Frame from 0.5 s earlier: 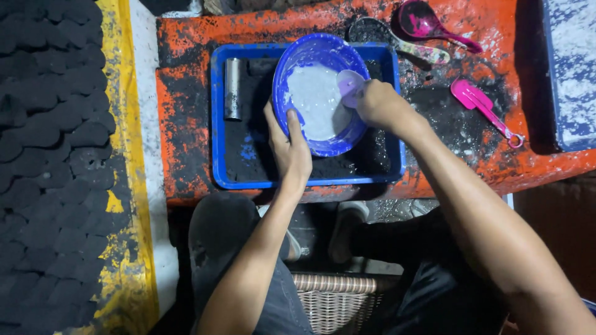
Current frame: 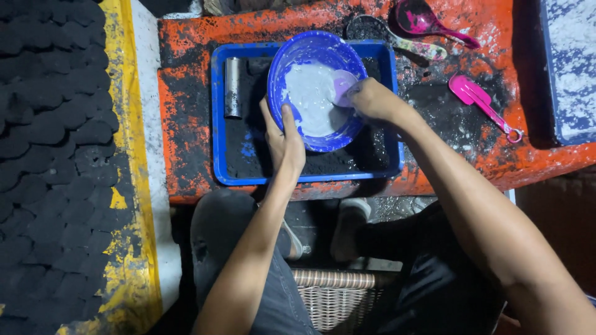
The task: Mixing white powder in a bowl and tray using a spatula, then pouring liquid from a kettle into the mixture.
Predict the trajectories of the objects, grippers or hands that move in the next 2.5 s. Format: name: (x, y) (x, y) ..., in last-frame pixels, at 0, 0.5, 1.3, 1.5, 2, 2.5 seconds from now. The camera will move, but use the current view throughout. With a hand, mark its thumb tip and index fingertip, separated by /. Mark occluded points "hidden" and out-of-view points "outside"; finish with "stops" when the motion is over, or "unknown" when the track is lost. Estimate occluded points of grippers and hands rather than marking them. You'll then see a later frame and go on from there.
light purple plastic scoop: (345, 87) (337, 83) (321, 73) (317, 76) (314, 79) (311, 82)
left hand: (282, 108)/(273, 93) (273, 103)/(266, 89) (272, 101)/(258, 90) (268, 100)/(250, 92) stops
right hand: (351, 99)/(347, 104) (339, 98)/(341, 99) (329, 84)/(330, 87) (333, 83)/(323, 93) (330, 89)/(333, 89) (327, 91)/(330, 90)

